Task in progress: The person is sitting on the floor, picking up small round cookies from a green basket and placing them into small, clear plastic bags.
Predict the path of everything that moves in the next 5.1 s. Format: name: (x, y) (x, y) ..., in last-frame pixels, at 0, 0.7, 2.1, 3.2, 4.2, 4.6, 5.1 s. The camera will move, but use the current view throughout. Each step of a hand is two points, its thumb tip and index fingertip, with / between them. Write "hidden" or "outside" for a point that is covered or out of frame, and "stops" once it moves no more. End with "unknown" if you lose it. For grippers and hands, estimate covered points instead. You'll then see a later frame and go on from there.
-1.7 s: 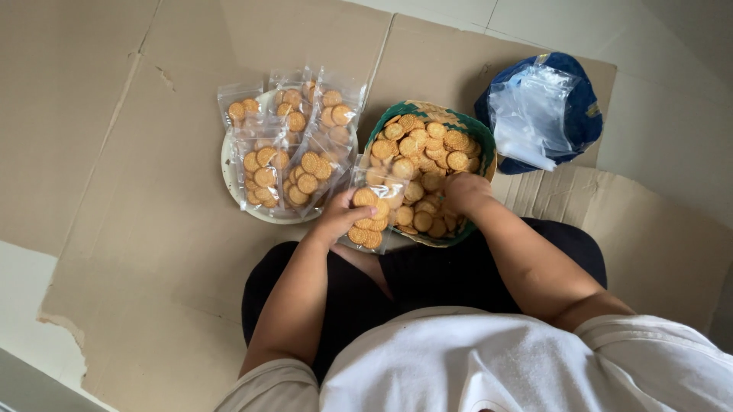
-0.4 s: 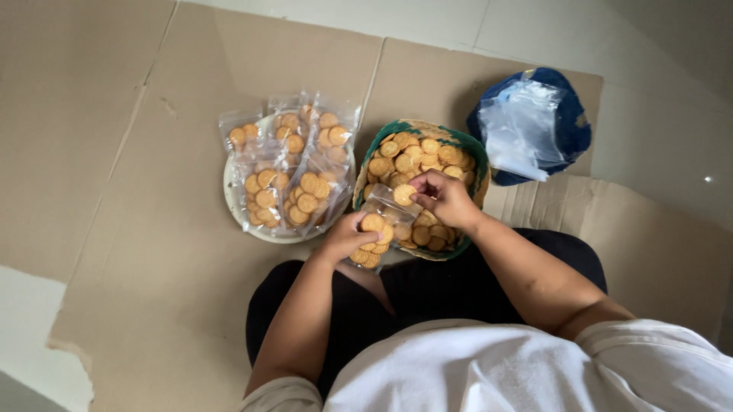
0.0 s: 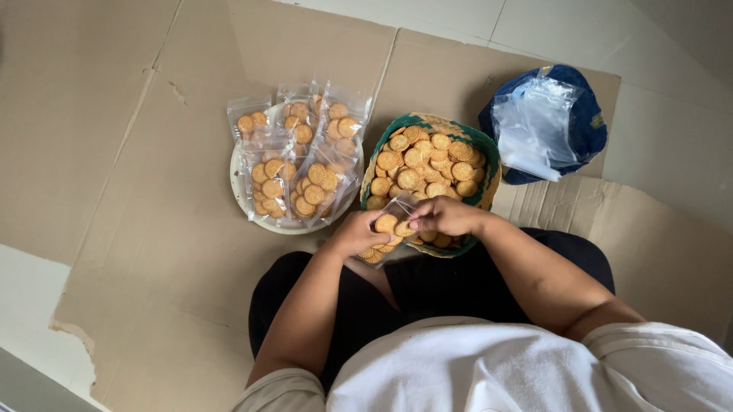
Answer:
clear zip bag full of cookies: (387, 231) (394, 239) (412, 223) (423, 231) (434, 240) (431, 246) (424, 246)
small round cookie: (404, 229) (410, 229) (418, 211) (433, 219) (437, 220) (432, 224) (428, 227)
left hand: (391, 242)/(388, 225) (409, 235)/(405, 219) (413, 199)/(413, 192) (426, 205)/(424, 207) (417, 210)/(412, 211) (417, 214)/(416, 217) (417, 217)/(415, 213)
right hand: (412, 230)/(408, 227) (405, 224)/(407, 219) (418, 202)/(418, 196) (424, 206)/(425, 206) (424, 206)/(425, 206) (418, 209)/(421, 211) (414, 211)/(416, 214)

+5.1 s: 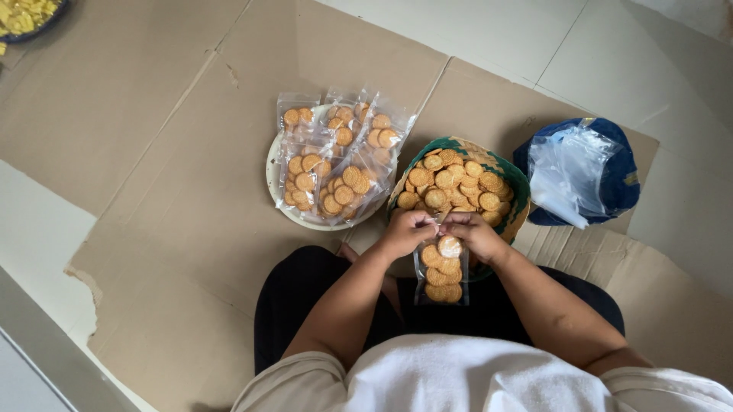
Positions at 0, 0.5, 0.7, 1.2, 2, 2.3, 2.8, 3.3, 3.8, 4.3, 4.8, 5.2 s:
clear zip bag full of cookies: (442, 263) (441, 258) (441, 257) (436, 259) (448, 229) (364, 167) (304, 143) (280, 146) (293, 160) (301, 158) (307, 154) (303, 146)
small round cookie: (449, 246) (451, 241) (451, 242) (450, 243) (466, 216) (372, 150) (306, 128) (287, 137) (294, 152) (298, 149) (298, 144) hidden
left hand: (439, 234)/(438, 231) (429, 226)/(435, 223) (430, 229)/(425, 226) (437, 232)/(436, 230) (450, 248)/(448, 229) (374, 201)/(346, 164) (306, 180)/(291, 171) (256, 180)/(247, 173) (275, 189)/(244, 182) (301, 190)/(276, 173) (315, 201)/(284, 168) (344, 210)/(337, 181)
right hand: (439, 228)/(440, 231) (443, 225)/(454, 227) (445, 226)/(457, 229) (440, 225)/(444, 226) (469, 186)/(468, 196) (461, 188)/(449, 191) (442, 219)/(440, 215) (447, 215)/(441, 218) (453, 221)/(448, 223) (454, 223)/(448, 225) (453, 230)/(449, 228) (457, 223)/(457, 223)

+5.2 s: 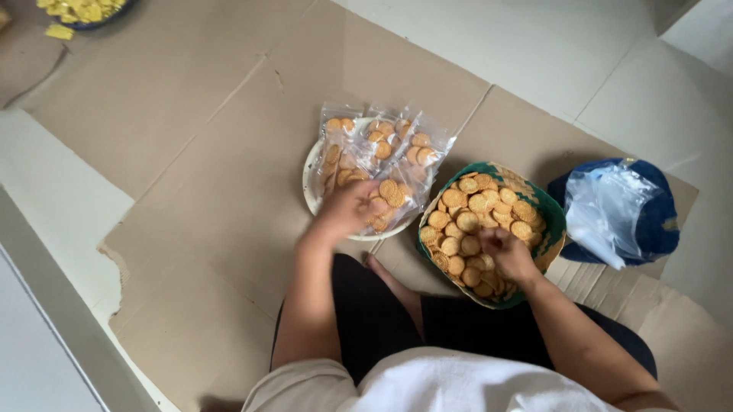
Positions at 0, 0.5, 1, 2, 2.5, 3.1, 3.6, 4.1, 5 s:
nearly empty clear zip bag: hidden hidden hidden (638, 205) (646, 203) (624, 192) (488, 229) (472, 259) (482, 273)
right hand: (484, 247)/(483, 247) (570, 200)/(582, 184) (588, 211)/(602, 213) (664, 212)/(669, 216) (695, 214)/(698, 215) (669, 210)/(676, 210) (507, 275)/(507, 277) (488, 262)/(509, 229) (502, 241)/(513, 244)

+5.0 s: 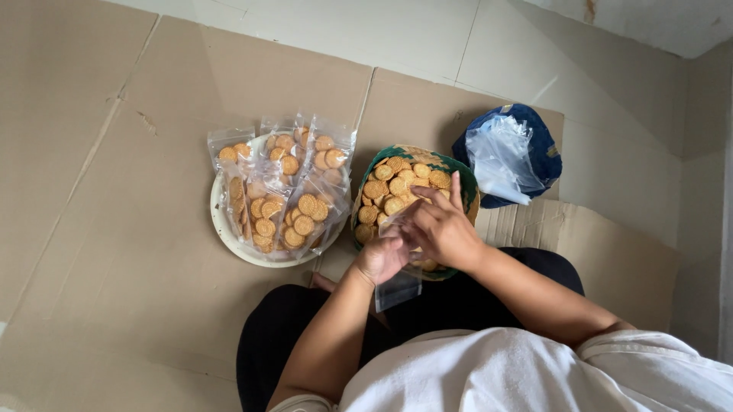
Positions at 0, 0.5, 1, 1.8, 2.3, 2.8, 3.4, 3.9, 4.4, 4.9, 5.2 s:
nearly empty clear zip bag: (397, 257) (403, 253) (415, 196) (415, 235) (408, 233) (374, 206) (363, 208) (369, 212) (370, 213) (380, 221) (388, 236)
small round cookie: hidden hidden hidden hidden hidden hidden hidden hidden (413, 206) (435, 178) (428, 174)
left hand: (401, 239)/(419, 219) (415, 261)/(435, 224) (382, 226)/(386, 213) (434, 255)/(427, 218) (407, 228)/(418, 213) (345, 201)/(376, 190) (333, 202)/(365, 189) (337, 203)/(369, 193) (339, 202)/(370, 190) (349, 205)/(380, 197) (365, 210)/(399, 212)
right hand: (405, 223)/(415, 222) (425, 254)/(435, 262) (450, 200)/(445, 206) (435, 257)/(442, 256) (422, 241)/(437, 238) (435, 166)/(434, 166) (413, 246)/(406, 225) (419, 266)/(416, 248) (422, 211)/(417, 197) (446, 183)/(448, 169) (437, 181)/(443, 159)

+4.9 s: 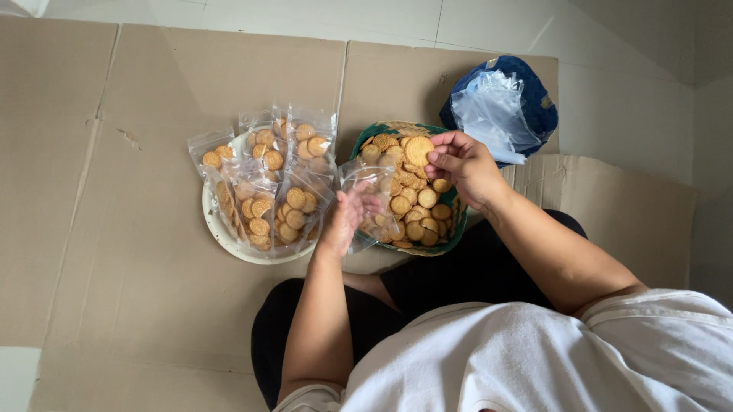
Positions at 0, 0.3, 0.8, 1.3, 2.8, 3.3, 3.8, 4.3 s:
nearly empty clear zip bag: (370, 203) (379, 217) (377, 225) (380, 225) (380, 183) (386, 193) (389, 197) (390, 197)
small round cookie: (419, 151) (410, 149) (393, 210) (390, 215) (373, 215) (374, 220) stops
small round cookie: hidden hidden hidden hidden hidden (443, 138) (420, 159) (436, 141)
left hand: (334, 190)/(368, 177) (351, 194)/(390, 190) (364, 197)/(395, 203) (387, 216)/(392, 193) (357, 198)/(365, 177) (340, 187)/(374, 179) (347, 192)/(378, 186) (350, 193)/(378, 186)
right hand: (431, 155)/(432, 140) (420, 155)/(424, 131) (410, 214)/(402, 201) (414, 209)/(410, 206) (440, 216)/(443, 199) (452, 141)/(453, 138) (424, 164)/(427, 148) (440, 136)/(446, 126)

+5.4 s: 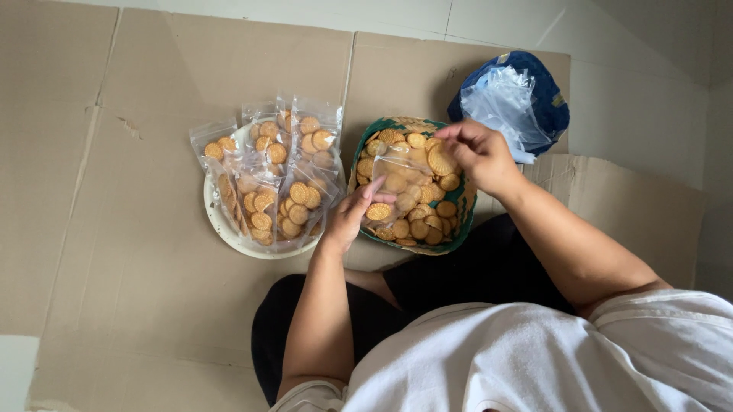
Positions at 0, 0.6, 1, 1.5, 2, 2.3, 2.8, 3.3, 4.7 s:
nearly empty clear zip bag: (395, 187) (390, 180) (392, 180) (391, 181) (391, 179) (394, 175) (412, 193) (405, 212) (392, 211)
small round cookie: (379, 212) (376, 199) (374, 197) (373, 194) (372, 191) (372, 191) (395, 206) hidden (399, 246)
small round cookie: (443, 158) hidden hidden hidden (451, 191) (464, 194) (459, 203) (437, 233) (398, 222)
left hand: (366, 191)/(379, 176) (371, 194)/(373, 168) (376, 196)/(377, 170) (379, 197)/(378, 172) (352, 183)/(365, 169) (350, 181)/(362, 178) (365, 201)/(391, 196) (417, 233)/(416, 185) (348, 179)/(404, 170)
right hand: (446, 146)/(439, 140) (409, 170)/(409, 151) (411, 167)/(411, 149) (413, 173)/(418, 169) (426, 179)/(428, 169) (449, 179)/(427, 153) (446, 194)/(438, 188) (424, 223)/(422, 222) unknown

